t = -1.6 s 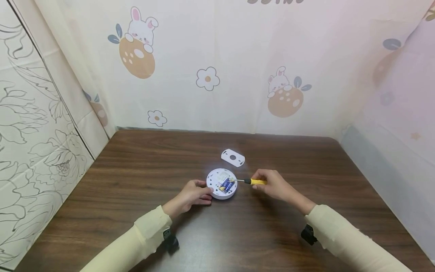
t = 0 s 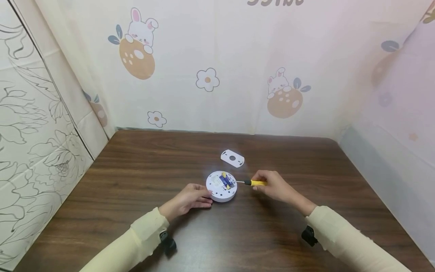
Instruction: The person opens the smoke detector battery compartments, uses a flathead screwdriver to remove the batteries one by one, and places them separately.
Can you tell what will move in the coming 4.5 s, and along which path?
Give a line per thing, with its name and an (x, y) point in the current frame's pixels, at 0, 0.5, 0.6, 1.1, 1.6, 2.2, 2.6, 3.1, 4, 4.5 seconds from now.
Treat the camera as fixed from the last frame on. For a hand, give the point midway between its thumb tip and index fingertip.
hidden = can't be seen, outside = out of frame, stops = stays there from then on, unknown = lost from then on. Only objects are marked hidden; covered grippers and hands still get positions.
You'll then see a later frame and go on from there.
yellow-handled screwdriver: (254, 183) (254, 183) (254, 183) (254, 181) (255, 178) (253, 176) (251, 174) (245, 175) (240, 173) (243, 173)
right hand: (260, 187) (261, 186) (261, 186) (261, 185) (262, 182) (261, 179) (259, 177) (253, 177) (249, 172) (252, 172)

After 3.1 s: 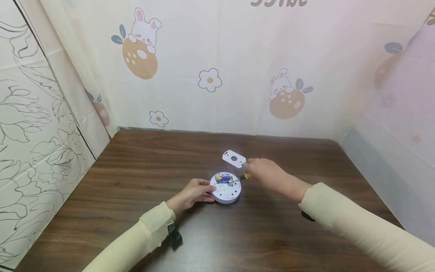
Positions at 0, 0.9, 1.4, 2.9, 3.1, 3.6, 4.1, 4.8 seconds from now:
yellow-handled screwdriver: (247, 176) (242, 174) (245, 173) (254, 176) (255, 177) stops

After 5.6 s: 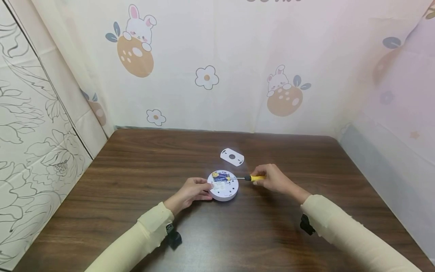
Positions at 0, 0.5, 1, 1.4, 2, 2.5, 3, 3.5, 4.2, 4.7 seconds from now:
yellow-handled screwdriver: (254, 178) (253, 179) (253, 179) (253, 179) (254, 179) (253, 180) (253, 180) (254, 180) (260, 177) (265, 176)
right hand: (260, 181) (259, 182) (259, 182) (259, 182) (259, 183) (259, 183) (259, 184) (259, 183) (266, 179) (272, 178)

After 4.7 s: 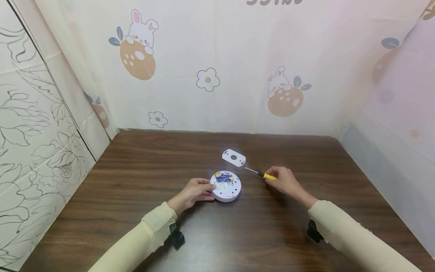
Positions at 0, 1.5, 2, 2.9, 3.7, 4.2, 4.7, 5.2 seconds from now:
yellow-handled screwdriver: (266, 176) (270, 174) (271, 176) (278, 176) stops
right hand: (273, 178) (278, 176) (279, 177) (270, 166) (240, 175) (236, 180) stops

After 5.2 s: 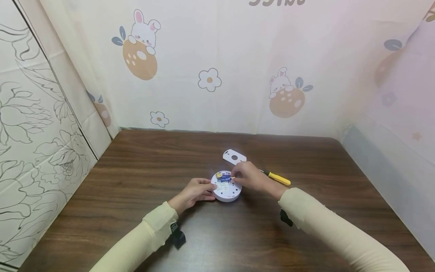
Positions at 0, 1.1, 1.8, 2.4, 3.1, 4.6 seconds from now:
blue and yellow battery: (226, 179) (229, 167) (220, 157) (216, 154) stops
right hand: (238, 180) (239, 168) (231, 158) (227, 154) (222, 153) (227, 153)

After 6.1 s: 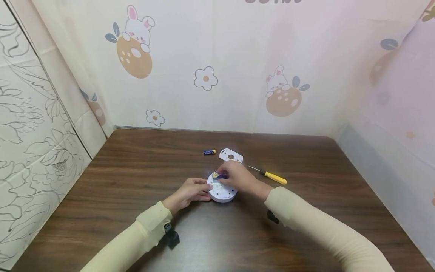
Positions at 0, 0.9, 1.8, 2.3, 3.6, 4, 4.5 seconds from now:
blue and yellow battery: (221, 176) (219, 174) (217, 159) (210, 157) stops
right hand: (224, 178) (223, 177) (222, 161) (216, 159) (215, 156) (216, 156) (222, 154)

